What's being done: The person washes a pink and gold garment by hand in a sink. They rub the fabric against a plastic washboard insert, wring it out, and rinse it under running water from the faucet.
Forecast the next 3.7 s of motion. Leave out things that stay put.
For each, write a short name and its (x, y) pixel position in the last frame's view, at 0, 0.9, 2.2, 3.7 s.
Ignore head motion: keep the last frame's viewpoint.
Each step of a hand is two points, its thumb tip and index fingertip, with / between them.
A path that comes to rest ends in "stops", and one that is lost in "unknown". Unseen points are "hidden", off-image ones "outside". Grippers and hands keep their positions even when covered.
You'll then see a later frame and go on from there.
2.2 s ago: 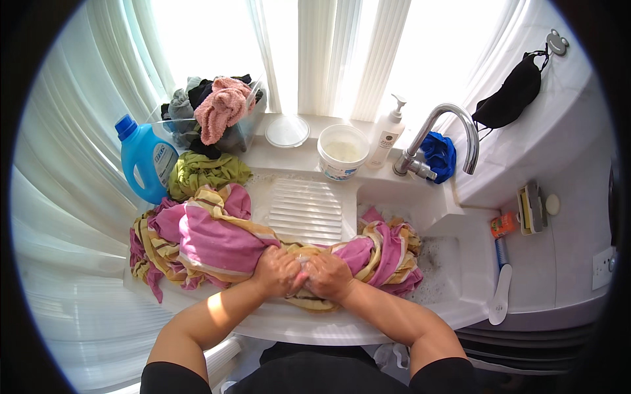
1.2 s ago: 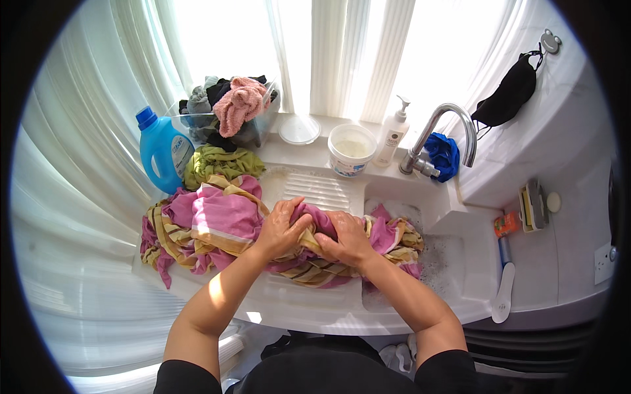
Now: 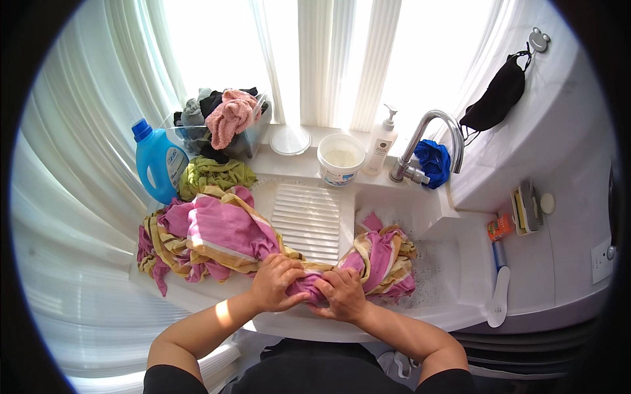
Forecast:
pink and gold striped garment: (264, 248) (256, 234) (262, 250) (271, 257)
left hand: (310, 286)/(303, 269) (306, 212)/(297, 217) (246, 290)/(245, 285) (283, 232)/(289, 221)
right hand: (308, 298)/(312, 275) (308, 239)/(318, 223) (350, 224)/(350, 226) (333, 228)/(344, 226)

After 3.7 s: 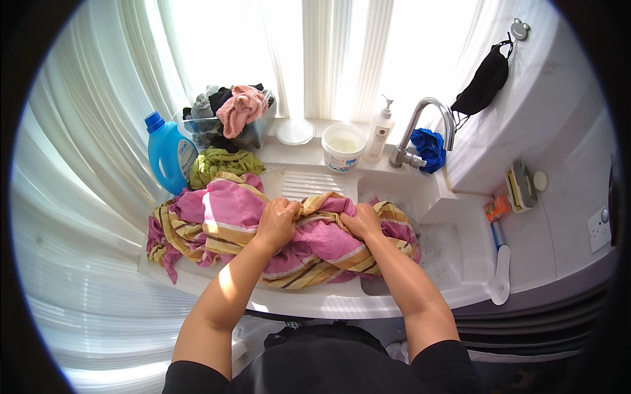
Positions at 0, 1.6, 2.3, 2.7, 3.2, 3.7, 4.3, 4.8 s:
pink and gold striped garment: (281, 241) (265, 232) (272, 229) (272, 230) (268, 224) (270, 213) (261, 208) (264, 212)
left hand: (293, 216)/(298, 205) (319, 263)/(310, 240) (323, 239)/(310, 239) (325, 256)/(313, 235) (318, 230)/(308, 222) (323, 199)/(312, 204) (312, 201)/(297, 203) (308, 192)/(298, 192)
right hand: (339, 212)/(349, 211) (326, 278)/(327, 242) (323, 251)/(326, 235) (329, 271)/(329, 240) (325, 244)/(327, 217) (324, 214)/(329, 201) (317, 199)/(324, 197) (316, 200)/(327, 197)

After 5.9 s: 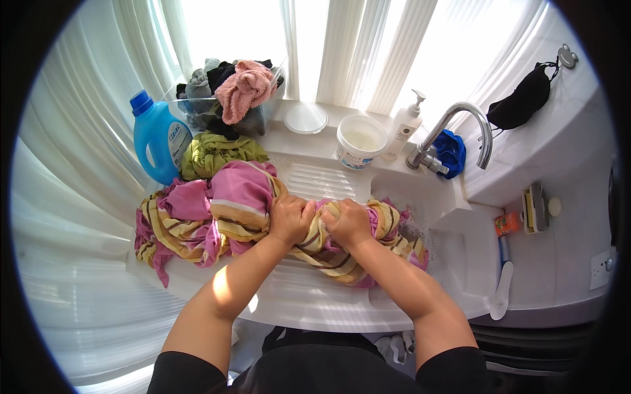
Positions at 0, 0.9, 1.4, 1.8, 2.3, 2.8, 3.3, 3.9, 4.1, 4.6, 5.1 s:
pink and gold striped garment: (266, 215) (271, 226) (269, 211) (275, 209) (278, 225) (281, 247) (272, 225) (275, 228) (274, 227) (278, 244) (272, 218)
left hand: (314, 207)/(307, 210) (327, 267)/(315, 256) (330, 213)/(322, 203) (327, 193)/(320, 197) (335, 235)/(325, 235) (322, 290)/(311, 278) (331, 263)/(322, 238) (330, 266)/(323, 245) (324, 245)/(318, 242) (328, 289)/(315, 272) (338, 251)/(328, 217)
right hand: (321, 220)/(333, 214) (328, 289)/(333, 253) (324, 221)/(331, 208) (334, 199)/(340, 196) (328, 246)/(335, 228) (327, 289)/(334, 273) (328, 275)/(332, 240) (334, 273)/(342, 252) (324, 255)/(332, 240) (332, 301)/(336, 272) (328, 263)/(334, 227)

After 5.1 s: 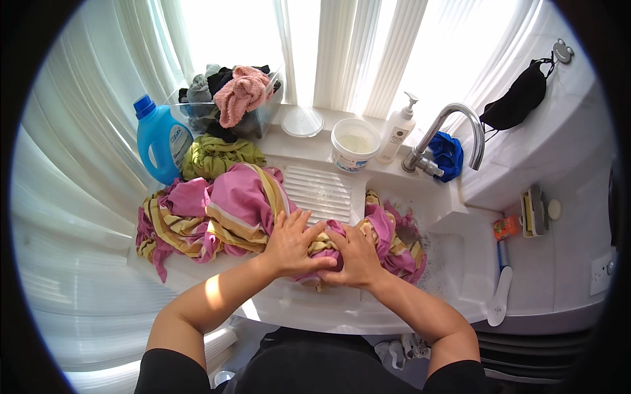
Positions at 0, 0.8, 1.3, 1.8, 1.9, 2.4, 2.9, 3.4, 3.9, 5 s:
pink and gold striped garment: (266, 223) (275, 208) (290, 245) (297, 233) (294, 233) (286, 229) (283, 231) (265, 222) (271, 227) (270, 229)
left hand: (331, 257)/(323, 222) (333, 199)/(320, 196) (278, 237)/(271, 222) (304, 231)/(296, 205) (293, 225)/(286, 212) (275, 188)/(275, 185) (315, 165)/(309, 172) (317, 191)/(308, 194) (320, 248)/(313, 243) (317, 255)/(307, 254)
right hand: (320, 268)/(328, 233) (322, 222)/(331, 201) (374, 270)/(383, 238) (374, 235)/(387, 206) (366, 233)/(374, 205) (366, 183)/(357, 195) (323, 178)/(330, 187) (318, 214)/(327, 202) (314, 261)/(320, 246) (319, 257)/(329, 249)

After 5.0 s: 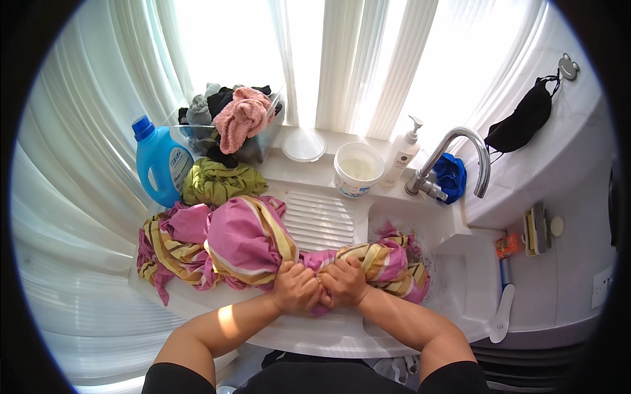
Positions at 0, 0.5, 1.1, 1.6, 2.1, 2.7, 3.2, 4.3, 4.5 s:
pink and gold striped garment: (272, 252) (273, 265) (274, 267) (267, 257) (263, 241) (265, 246) (257, 230) (266, 222) (266, 249)
left hand: (319, 278)/(310, 276) (318, 308)/(311, 285) (318, 309)/(305, 295) (326, 302)/(309, 275) (321, 258)/(317, 244) (310, 270)/(313, 258) (314, 224)/(315, 215) (324, 204)/(312, 209) (327, 286)/(317, 258)
right hand: (321, 279)/(332, 271) (321, 314)/(322, 283) (315, 320)/(320, 293) (319, 312)/(322, 275) (320, 276)/(322, 243) (319, 286)/(324, 256) (315, 247)/(329, 225) (321, 221)/(330, 215) (324, 297)/(326, 265)

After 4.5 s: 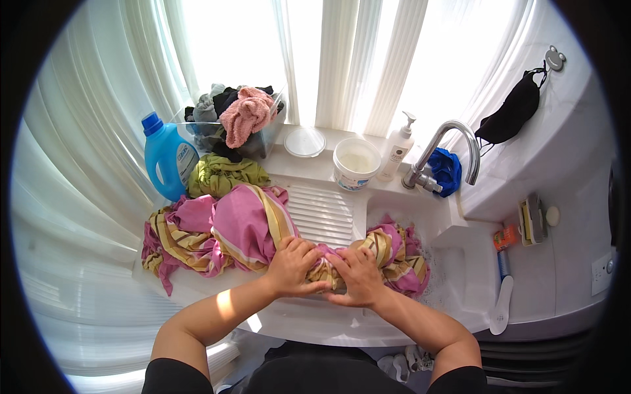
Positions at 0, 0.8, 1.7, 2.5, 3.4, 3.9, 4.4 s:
pink and gold striped garment: (270, 241) (291, 228) (301, 237) (293, 248) (282, 246) stops
left hand: (328, 278)/(319, 251) (278, 246)/(280, 209) (298, 228)/(279, 198) (294, 275)/(288, 259) (317, 265)/(307, 254) (313, 306)/(306, 271) (325, 282)/(311, 272)
right hand: (325, 289)/(328, 257) (352, 258)/(352, 228) (374, 239)/(392, 208) (332, 265)/(346, 250) (309, 271)/(321, 251) (323, 310)/(334, 269) (324, 288)/(335, 268)

